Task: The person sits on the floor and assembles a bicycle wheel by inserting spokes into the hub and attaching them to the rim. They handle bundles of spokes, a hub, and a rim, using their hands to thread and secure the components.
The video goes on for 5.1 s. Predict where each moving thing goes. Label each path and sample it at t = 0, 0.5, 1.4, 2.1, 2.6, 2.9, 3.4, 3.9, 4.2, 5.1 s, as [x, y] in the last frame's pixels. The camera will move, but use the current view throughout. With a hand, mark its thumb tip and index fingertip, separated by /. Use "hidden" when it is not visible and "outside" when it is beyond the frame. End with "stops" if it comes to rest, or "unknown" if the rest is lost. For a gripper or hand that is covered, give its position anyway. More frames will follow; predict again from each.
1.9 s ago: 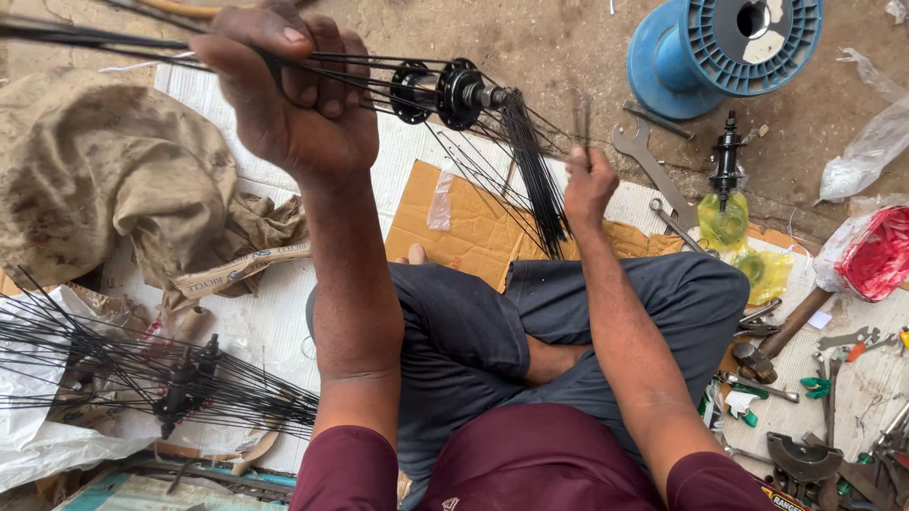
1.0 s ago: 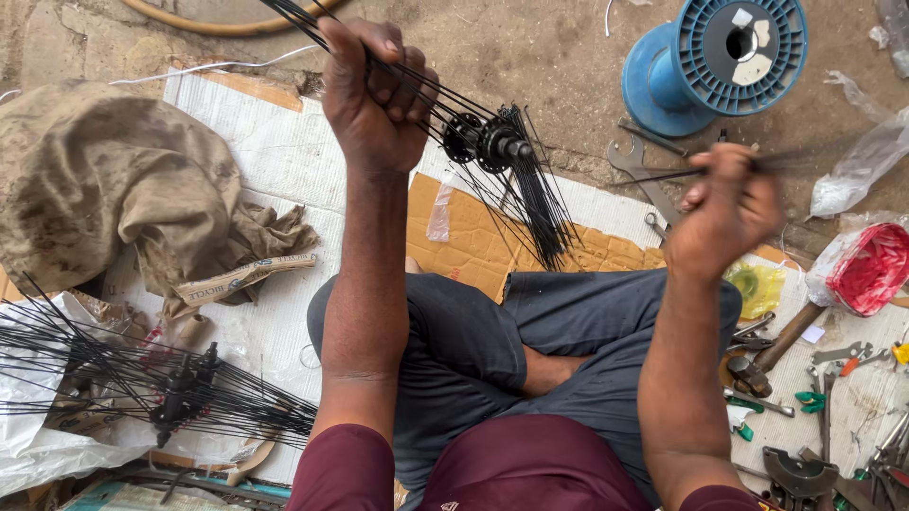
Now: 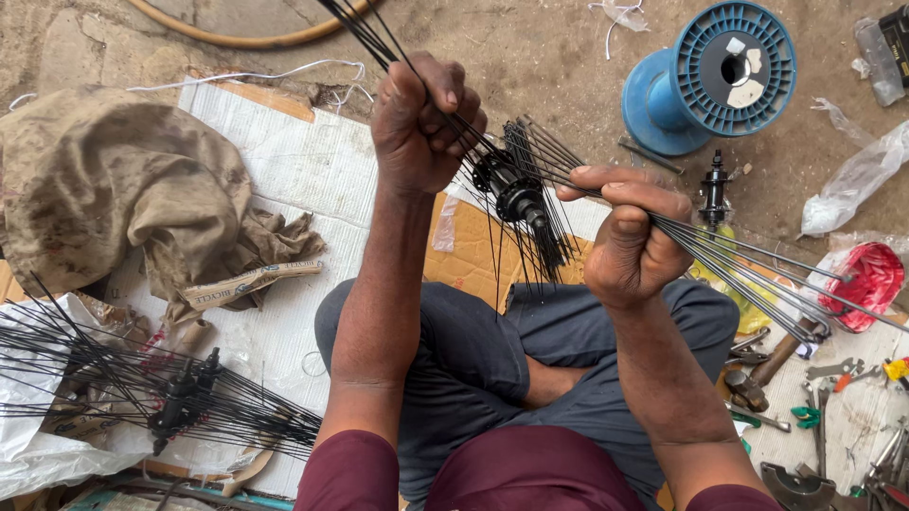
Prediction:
black bicycle hub with threaded spokes: [507, 186] [513, 187] [496, 174] [494, 169] [497, 164] [498, 164] [496, 164] [500, 162] [503, 160] [515, 125]
small bunch of black spokes: [660, 221] [600, 208] [661, 187] [589, 155] [699, 186] [694, 185] [622, 173] [684, 144] [681, 143] [709, 195]
left hand: [392, 80]/[441, 113] [400, 71]/[450, 108] [391, 23]/[434, 52] [390, 25]/[433, 51] [386, 26]/[426, 49] [387, 29]/[428, 50] [386, 30]/[428, 50] [388, 29]/[429, 47] [388, 31]/[429, 46] [331, 64]/[397, 64]
right hand: [633, 218]/[619, 188] [577, 186]/[573, 175] [598, 186]/[574, 166] [552, 163]/[561, 161] [672, 194]/[633, 175] [647, 192]/[614, 179] [580, 160]/[583, 162] [656, 145]/[620, 139] [641, 142]/[613, 140] [690, 183]/[654, 167]

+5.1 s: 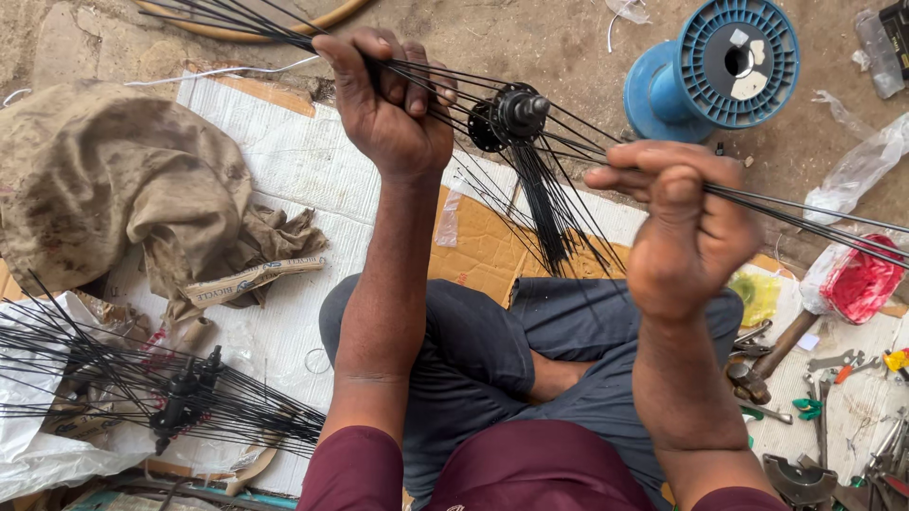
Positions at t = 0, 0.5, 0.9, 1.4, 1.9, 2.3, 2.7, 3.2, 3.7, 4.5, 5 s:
black bicycle hub with threaded spokes: [507, 118] [508, 116] [508, 117] [508, 119] [509, 118] [507, 115] [510, 118] [513, 121] [513, 124] [489, 146] [450, 138]
small bunch of black spokes: [703, 187] [674, 167] [644, 157] [674, 143] [671, 142] [653, 157] [725, 218] hidden hidden hidden hidden
left hand: [316, 58]/[384, 57] [323, 57]/[391, 55] [325, 55]/[390, 51] [327, 53]/[391, 52] [329, 54]/[394, 50] [328, 54]/[389, 51] [332, 57]/[393, 52] [334, 53]/[398, 49] [336, 56]/[399, 53] [365, 51]/[420, 72] [258, 70]/[334, 74]
right hand: [684, 175]/[647, 159] [644, 157]/[618, 145] [592, 146]/[580, 133] [610, 138]/[599, 142] [594, 132]/[591, 138] [627, 169]/[625, 154] [696, 208]/[680, 177] [552, 160]/[560, 122] [542, 167]/[546, 155] [592, 164]/[598, 155] [543, 190]/[549, 177]

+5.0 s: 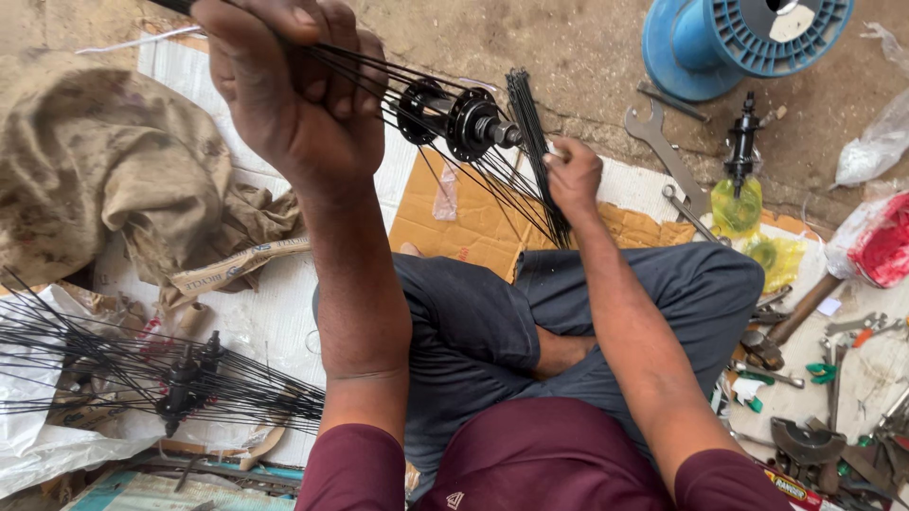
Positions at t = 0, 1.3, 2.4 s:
black bicycle hub with threaded spokes: [447, 119] [461, 131] [527, 139]
single black spoke: hidden [568, 144] [751, 298]
left hand: [212, 43]/[307, 44] [233, 36]/[328, 51] [377, 12]/[447, 47]
right hand: [549, 155]/[555, 141] [562, 157]/[568, 161] [726, 302]/[709, 243]

